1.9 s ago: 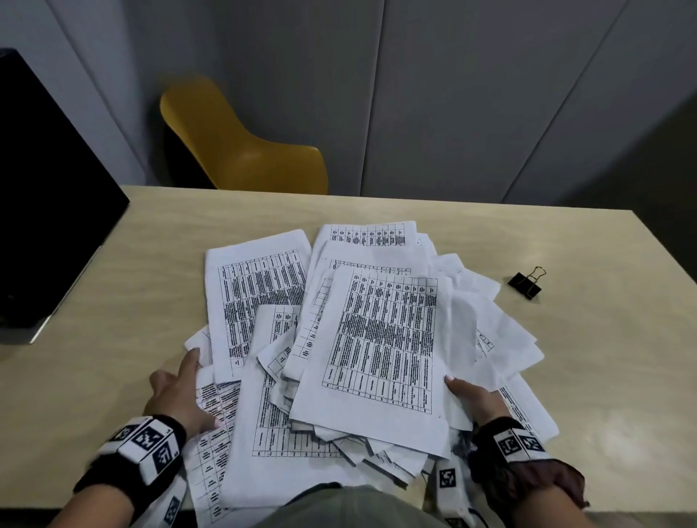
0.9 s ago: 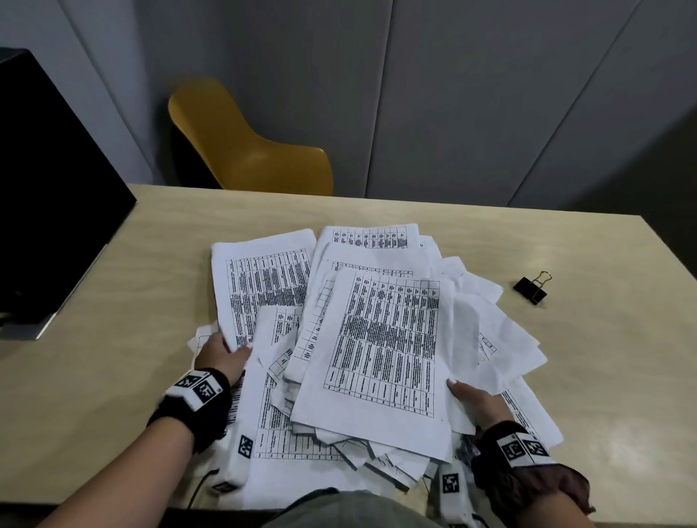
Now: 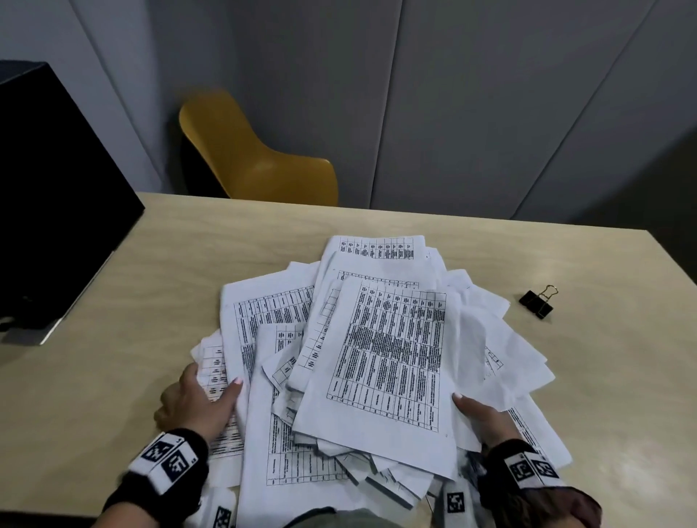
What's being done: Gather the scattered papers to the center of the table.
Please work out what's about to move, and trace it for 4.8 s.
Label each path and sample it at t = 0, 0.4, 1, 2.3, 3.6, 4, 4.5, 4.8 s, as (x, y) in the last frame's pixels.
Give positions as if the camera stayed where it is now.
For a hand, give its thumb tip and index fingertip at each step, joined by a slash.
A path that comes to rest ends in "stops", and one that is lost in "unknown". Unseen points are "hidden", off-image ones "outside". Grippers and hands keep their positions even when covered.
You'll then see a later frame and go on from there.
stack of printed white papers: (372, 366) (375, 365) (375, 365) (314, 310) (345, 340) (328, 355) (248, 361) (255, 361)
left hand: (240, 377)/(196, 365) (274, 404)/(247, 389) (274, 376)/(224, 348) (140, 257)/(144, 255) (279, 349)/(276, 344) (271, 366)/(265, 363) (198, 392)/(195, 404) (206, 394)/(201, 398)

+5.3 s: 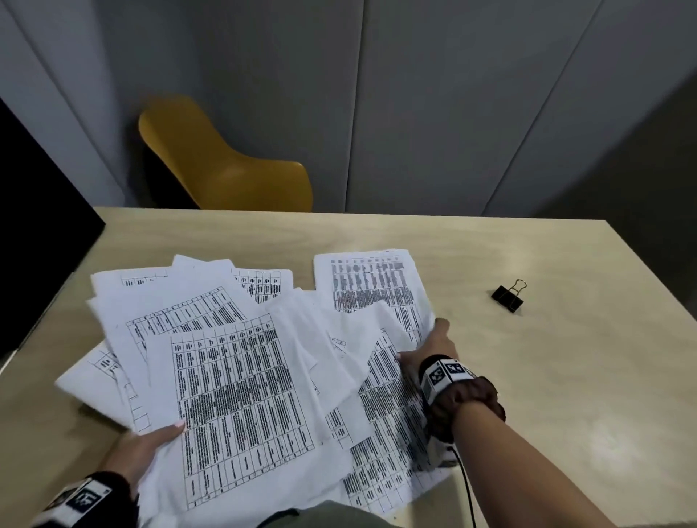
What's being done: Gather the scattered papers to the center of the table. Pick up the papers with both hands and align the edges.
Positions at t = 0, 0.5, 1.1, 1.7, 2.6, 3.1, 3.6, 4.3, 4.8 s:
stack of printed white papers: (245, 386) (258, 379) (260, 331) (278, 340) (321, 380) (326, 375) (314, 219) (317, 353) (321, 367)
left hand: (186, 420)/(186, 412) (202, 415)/(192, 412) (220, 357)/(221, 369) (229, 371)/(237, 372) (273, 413)/(265, 392) (276, 429)/(270, 404) (269, 327)/(250, 302) (268, 404)/(268, 394) (274, 409)/(282, 400)
right hand: (397, 356)/(434, 330) (432, 362)/(436, 362) (428, 382)/(428, 398) (435, 381)/(435, 385) (388, 426)/(394, 397) (405, 423)/(410, 407) (407, 348)/(423, 311) (397, 409)/(386, 407) (399, 413)/(409, 391)

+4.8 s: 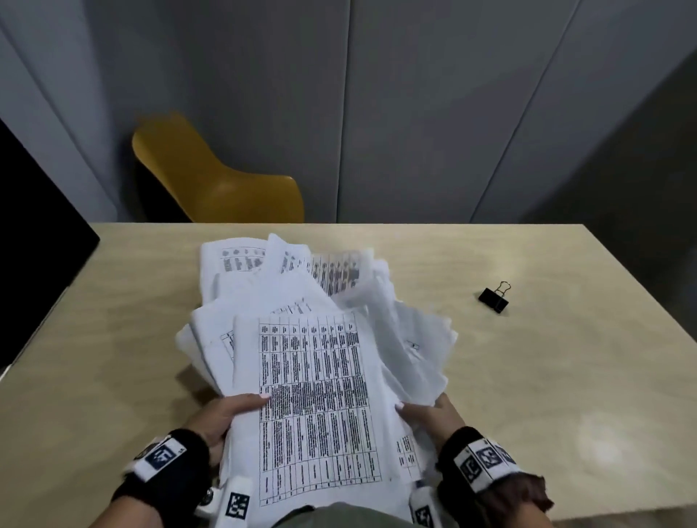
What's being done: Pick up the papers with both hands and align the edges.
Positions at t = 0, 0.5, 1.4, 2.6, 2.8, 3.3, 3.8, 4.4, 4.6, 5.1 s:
stack of printed white papers: (316, 370) (315, 296) (310, 279) (327, 307) (331, 301) (329, 313) (332, 309) (334, 314) (331, 314) (332, 320)
left hand: (271, 411)/(278, 403) (276, 354)/(267, 350) (266, 371)/(262, 328) (255, 388)/(259, 333) (269, 340)/(253, 313) (258, 373)/(255, 329) (268, 347)/(254, 327) (272, 353)/(253, 324) (283, 356)/(256, 325) (261, 387)/(261, 330)
right hand: (393, 412)/(402, 392) (414, 373)/(414, 344) (413, 346)/(419, 327) (422, 358)/(418, 322) (401, 346)/(407, 332) (414, 360)/(414, 349) (407, 354)/(418, 339) (425, 369)/(478, 349) (425, 362)/(449, 355) (474, 318)/(481, 325)

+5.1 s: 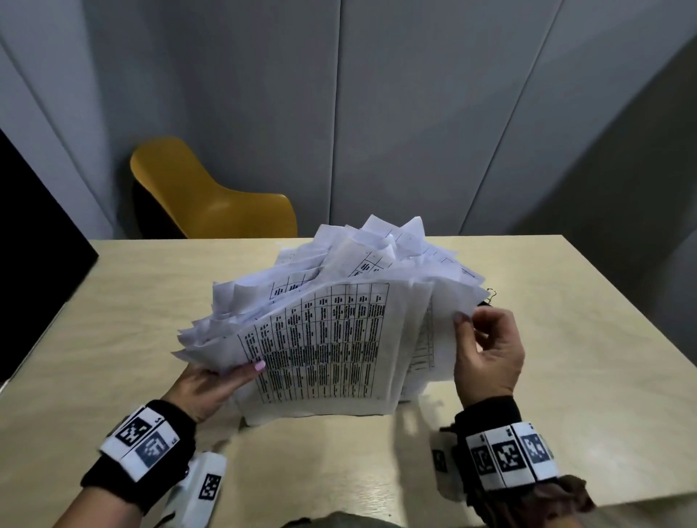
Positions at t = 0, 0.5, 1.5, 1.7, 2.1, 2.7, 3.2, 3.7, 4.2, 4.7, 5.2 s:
stack of printed white papers: (329, 321) (328, 327) (321, 332) (319, 334) (315, 334) (317, 336) (316, 332) (315, 339) (313, 348) (316, 357) (305, 349)
left hand: (265, 381)/(262, 333) (265, 382)/(260, 331) (263, 366)/(269, 349) (259, 365)/(260, 352) (264, 361)/(263, 353) (262, 373)/(256, 330) (255, 371)/(255, 338) (258, 381)/(260, 338) (264, 382)/(255, 341) (266, 376)/(257, 348) (241, 364)/(230, 386)
right hand: (460, 317)/(466, 322) (459, 278)/(428, 269) (410, 358)/(416, 333) (436, 359)/(447, 345) (431, 356)/(436, 357) (449, 292)/(442, 278) (454, 285)/(447, 279) (444, 312)/(428, 306) (426, 332)/(400, 322) (397, 350)/(397, 349) (431, 376)/(419, 353)

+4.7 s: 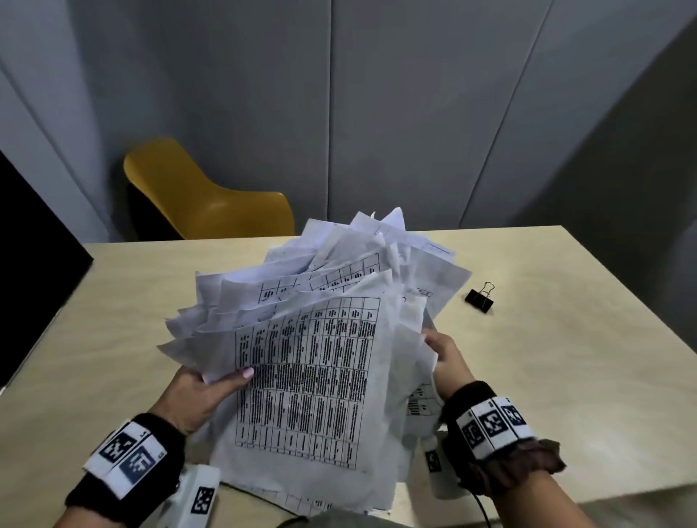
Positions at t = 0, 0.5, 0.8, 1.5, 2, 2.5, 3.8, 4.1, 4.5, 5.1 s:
stack of printed white papers: (310, 357) (299, 349) (312, 310) (306, 340) (307, 338) (306, 340) (322, 318) (327, 305) (323, 325) (319, 323)
left hand: (258, 378)/(250, 349) (235, 366)/(224, 389) (243, 347)/(240, 362) (263, 381)/(251, 350) (250, 372)/(252, 354) (261, 366)/(258, 342) (281, 371)/(259, 341) (269, 354)/(251, 325) (264, 351)/(247, 324) (261, 359)/(248, 330)
right hand: (393, 348)/(392, 348) (427, 374)/(416, 350) (402, 358)/(405, 351) (439, 345)/(436, 292) (431, 327)/(427, 314) (432, 267)/(426, 259) (400, 353)/(408, 324) (401, 340)/(408, 320) (400, 338)/(409, 317) (446, 327)/(438, 316)

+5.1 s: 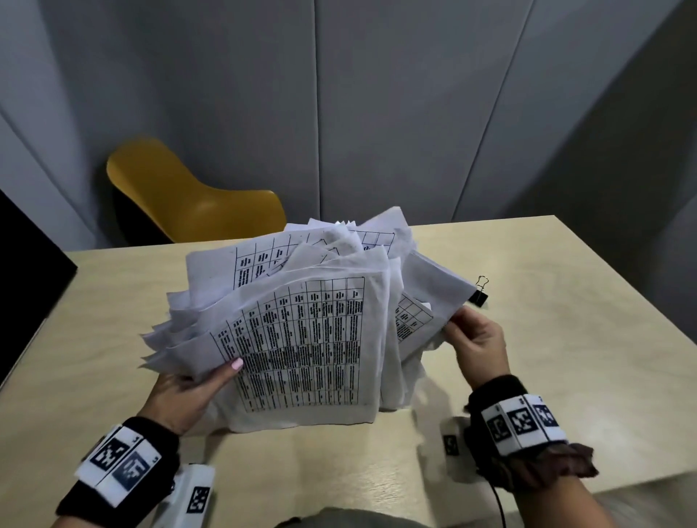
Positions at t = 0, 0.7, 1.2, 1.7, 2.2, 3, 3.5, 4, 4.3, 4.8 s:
stack of printed white papers: (307, 327) (308, 330) (298, 341) (298, 337) (302, 336) (290, 334) (291, 347) (284, 353) (283, 346) (287, 347)
left hand: (246, 369)/(235, 337) (252, 376)/(234, 335) (264, 373)/(239, 333) (248, 363)/(229, 347) (244, 398)/(234, 338) (244, 378)/(225, 344) (248, 386)/(231, 344) (245, 385)/(224, 338) (220, 374)/(211, 346) (224, 382)/(215, 351)
right hand: (438, 324)/(429, 314) (484, 242)/(461, 231) (355, 259)/(328, 269) (462, 327)/(439, 321) (426, 302)/(413, 301) (412, 323)/(414, 325) (390, 222)/(370, 227) (318, 251)/(296, 223) (438, 363)/(428, 353) (396, 396)/(384, 403)

